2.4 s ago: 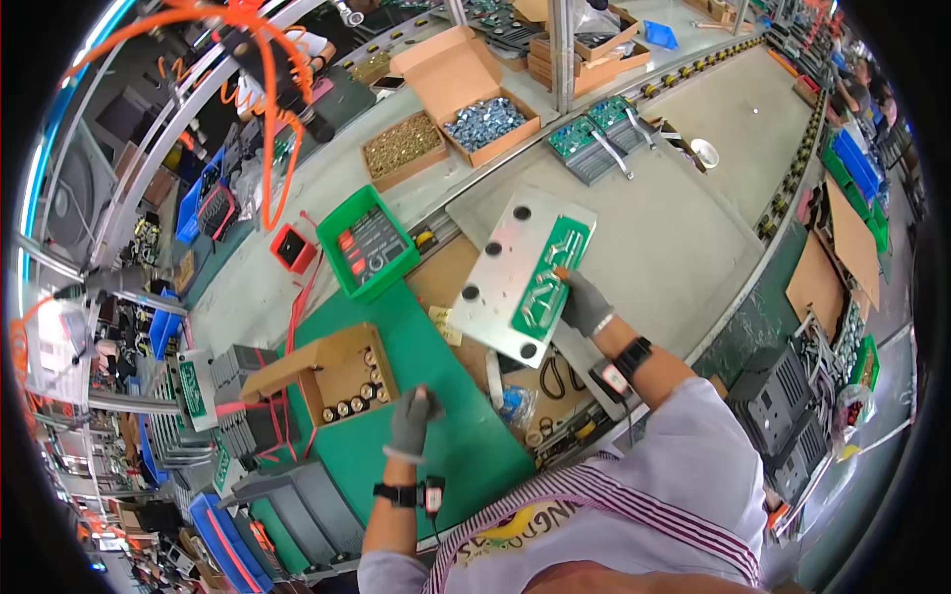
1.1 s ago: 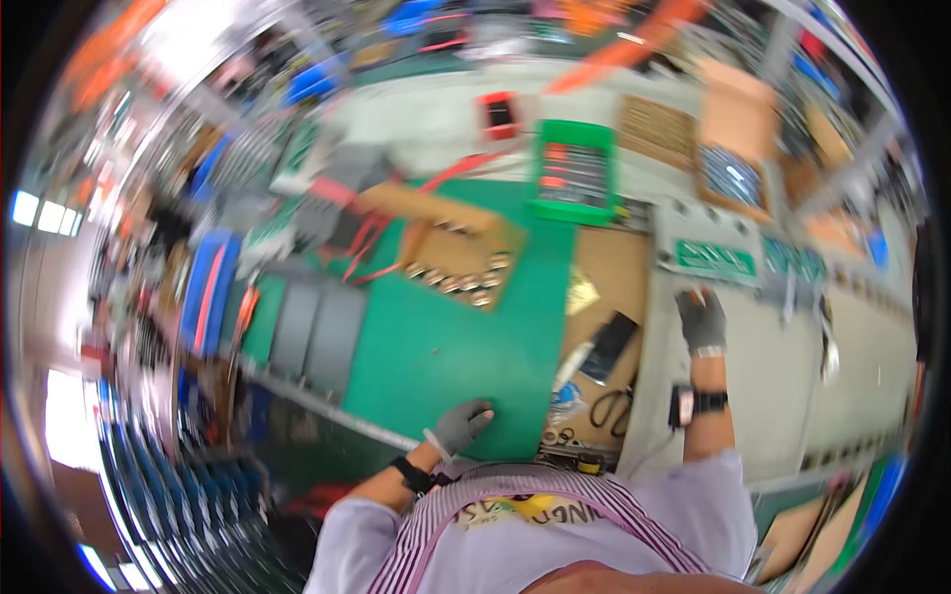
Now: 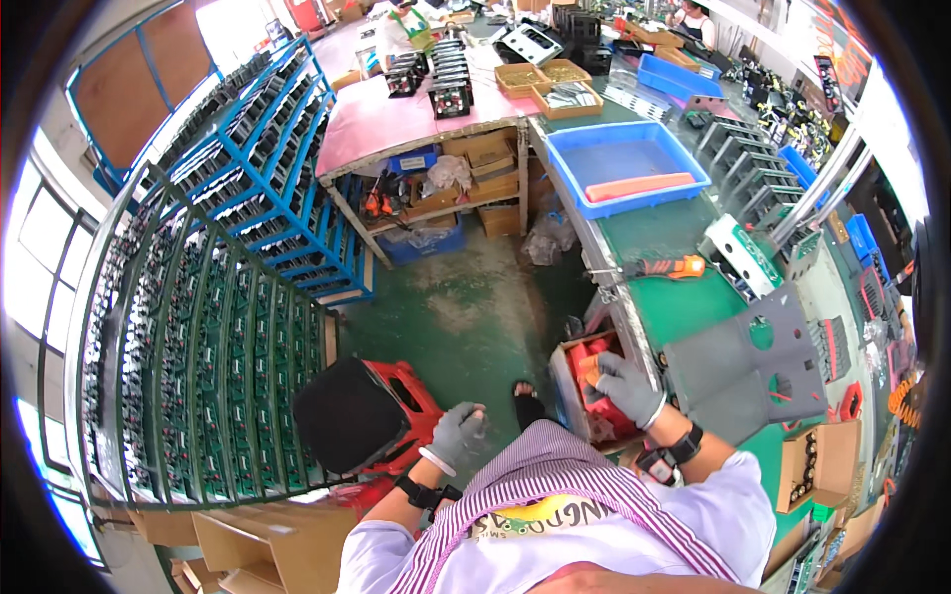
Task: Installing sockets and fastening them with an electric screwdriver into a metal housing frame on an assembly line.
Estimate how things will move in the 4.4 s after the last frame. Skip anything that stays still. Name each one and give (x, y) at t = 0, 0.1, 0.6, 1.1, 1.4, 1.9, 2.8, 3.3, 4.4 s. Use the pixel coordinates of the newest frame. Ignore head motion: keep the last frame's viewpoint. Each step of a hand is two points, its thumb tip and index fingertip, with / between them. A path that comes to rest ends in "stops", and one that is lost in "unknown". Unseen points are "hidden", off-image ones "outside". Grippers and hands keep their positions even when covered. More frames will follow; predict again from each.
black amplifier module with heatsink: (450, 98) (450, 98) (450, 98) (450, 98) (451, 101) (443, 100) (560, 133) (716, 509) (822, 569)
black amplifier module with heatsink: (450, 79) (450, 79) (450, 79) (450, 79) (450, 79) (449, 84) (646, 259) outside (802, 593)
left hand: (477, 413)/(482, 411) (456, 366)/(463, 365) (420, 176)/(423, 177) (456, 115)/(463, 119) (471, 113)/(475, 117) (452, 112)/(457, 114) (535, 132)/(553, 144) (716, 477)/(703, 481) unknown
right hand: (593, 379)/(583, 369) (581, 335)/(572, 325) (555, 144)/(555, 138) (507, 102)/(509, 97) (482, 90)/(480, 87) (476, 96)/(479, 97) (658, 333)/(664, 333) outside unknown

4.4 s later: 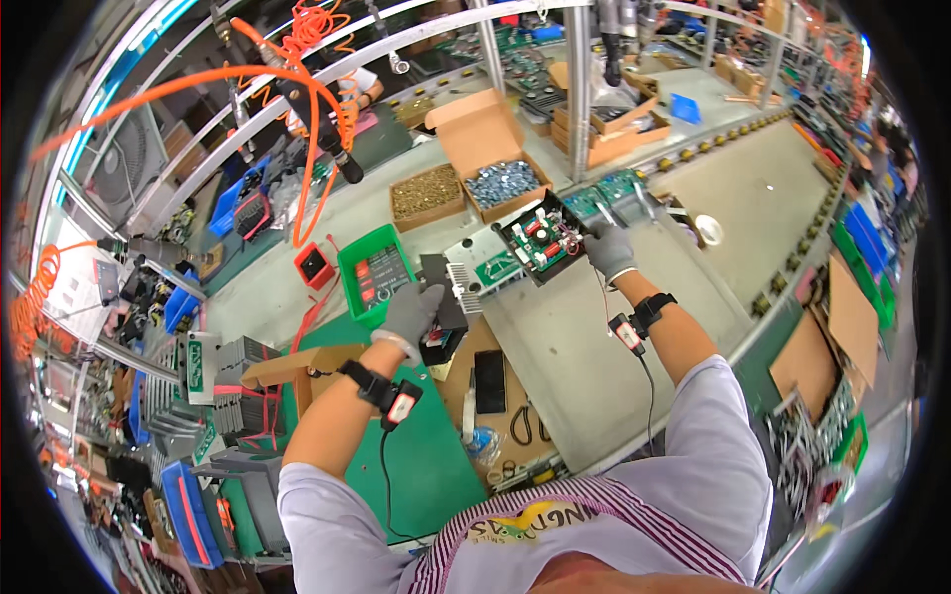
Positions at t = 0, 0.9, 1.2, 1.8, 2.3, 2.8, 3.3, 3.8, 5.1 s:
black amplifier module with heatsink: (444, 294) (479, 243) (487, 254) stops
gray L-shaped metal housing: (275, 490) (275, 490) (275, 490) (303, 510) (257, 482) (350, 553) (553, 408) (615, 345) (594, 360)
gray L-shaped metal housing: (253, 497) (253, 497) (253, 497) (253, 497) (244, 487) (342, 551) (561, 421) (629, 351) (615, 364)
small circuit board on metal bracket: hidden hidden hidden hidden hidden hidden (842, 432) (842, 432) (857, 408)
left hand: (440, 287)/(436, 302) (503, 238)/(489, 243) (373, 437)/(348, 427) (322, 556)/(312, 552) (269, 537)/(267, 531) (301, 551)/(307, 539) (453, 463)/(468, 449) (561, 375)/(565, 372) (546, 387)/(544, 389)
right hand: (588, 237)/(587, 236) (572, 229)/(576, 223) (536, 253)/(527, 239) (282, 450)/(274, 429) (228, 427)/(225, 408) (344, 540)/(331, 509) (649, 394)/(659, 362) (749, 332)/(752, 305) (835, 425)/(841, 424)

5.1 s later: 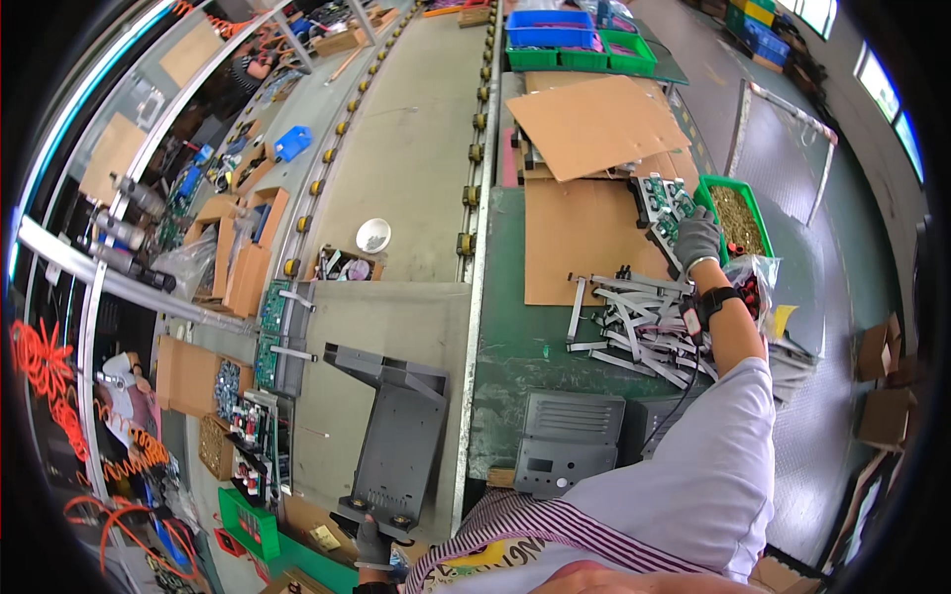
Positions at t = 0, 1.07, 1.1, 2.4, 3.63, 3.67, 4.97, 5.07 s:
gray L-shaped metal housing: (398, 438) (417, 404) stops
gray L-shaped metal housing: (403, 438) hidden hidden (402, 418) stops
small circuit board on metal bracket: (664, 223) outside outside outside (308, 474) stops
small circuit board on metal bracket: (687, 215) outside outside (298, 582) (310, 436) (310, 434) (316, 440) (312, 443)
left hand: (364, 517)/(377, 505) outside/(279, 580) outside/(279, 587) outside/(302, 567) (326, 464)/(333, 459) (325, 464)/(332, 462) (332, 468)/(335, 466) (336, 473)/(342, 474)
right hand: (681, 240)/(690, 229) outside outside outside/(302, 573) (338, 448)/(317, 439) (337, 442)/(316, 437) (336, 449)/(323, 433) (334, 452)/(319, 436)

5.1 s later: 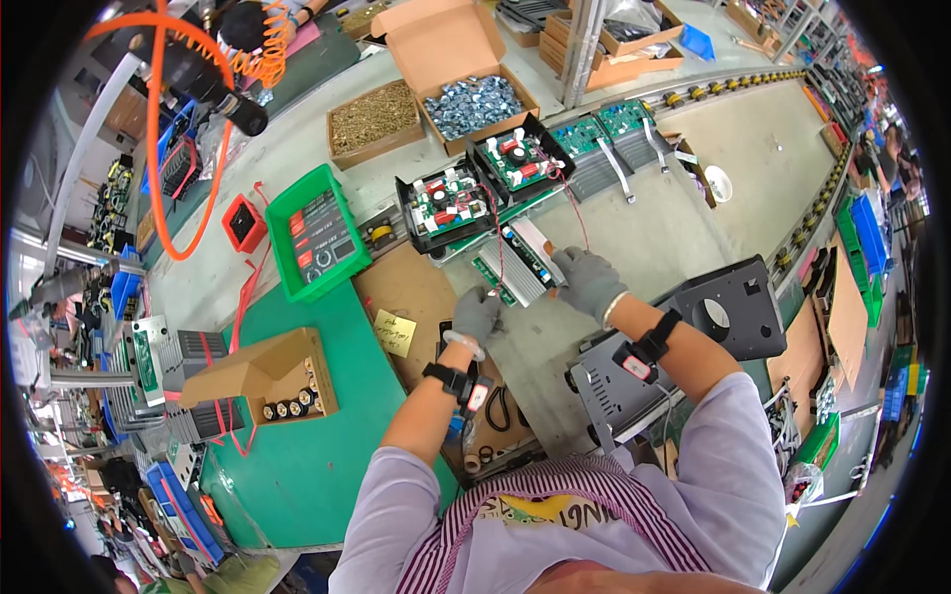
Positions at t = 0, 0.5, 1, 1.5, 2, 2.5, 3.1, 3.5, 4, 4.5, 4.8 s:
light gray pallet board: (617, 260) (611, 283) (606, 274) (659, 231) (721, 182) (823, 141) stops
left hand: (494, 295)/(491, 299) (396, 439)/(378, 423) (396, 446)/(378, 427) (388, 448)/(374, 430) (387, 435)/(360, 428) (383, 388)/(353, 387) (400, 391)/(369, 383) (439, 427)/(425, 408) (641, 571)/(643, 566) outside/(688, 589) outside/(694, 590)
right hand: (558, 289)/(559, 259) (534, 452)/(522, 424) (529, 404)/(524, 378) (594, 363)/(586, 341) (708, 278)/(705, 262) (716, 232)/(715, 232) (847, 403)/(862, 368) outside outside outside outside

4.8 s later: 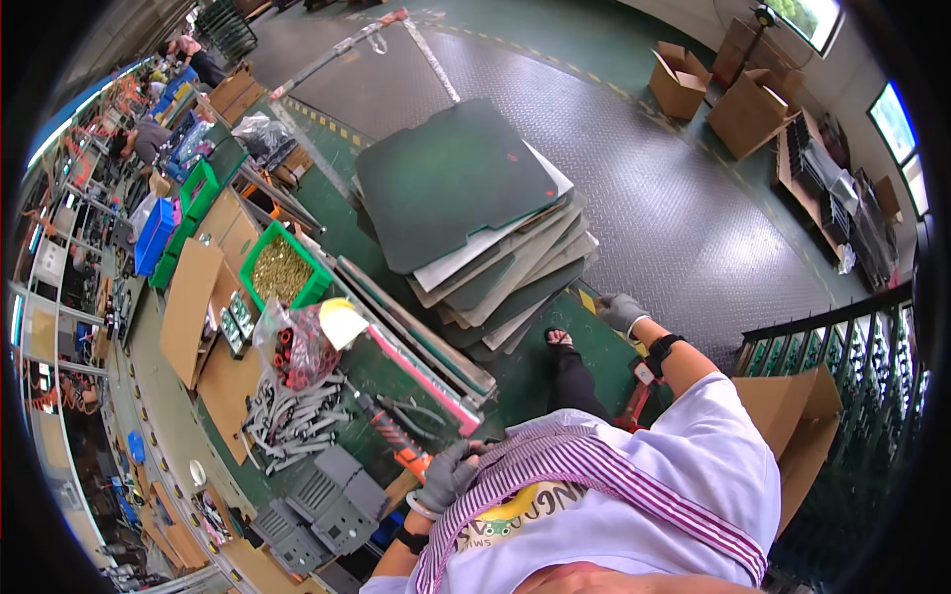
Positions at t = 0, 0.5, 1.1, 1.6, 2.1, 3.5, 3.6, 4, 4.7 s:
dark green pallet board: (450, 181) (453, 176) (442, 203) (439, 168) (438, 200) outside outside outside outside
left hand: (477, 459)/(481, 447) (519, 396)/(517, 402) (551, 425)/(546, 428) (507, 249)/(510, 256) (416, 232)/(419, 237) outside outside outside outside
right hand: (596, 313)/(598, 304) (546, 195)/(558, 188) (534, 251)/(546, 258) (534, 202)/(522, 217) (564, 159)/(559, 157) (122, 415)/(127, 411) (147, 449)/(148, 443) (210, 477)/(213, 467) outside/(221, 592)

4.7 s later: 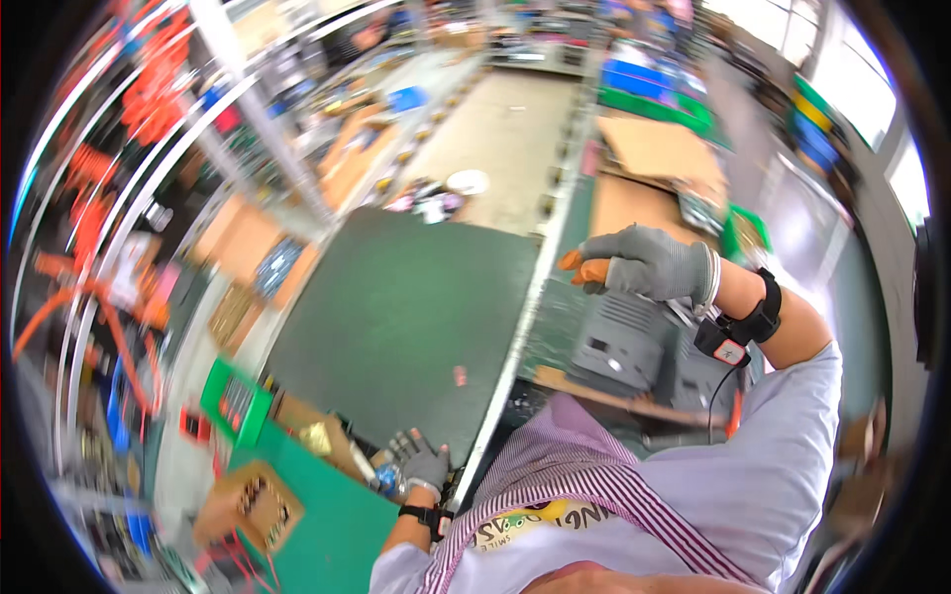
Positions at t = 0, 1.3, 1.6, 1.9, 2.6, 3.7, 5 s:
left hand: (443, 446)/(410, 430) (790, 500)/(784, 497) (835, 501)/(830, 502) (839, 537)/(835, 540) (841, 483)/(838, 482) unknown
right hand: (597, 275)/(574, 264) (804, 559)/(802, 554) (807, 565)/(804, 564) (811, 569)/(806, 569) outside unknown

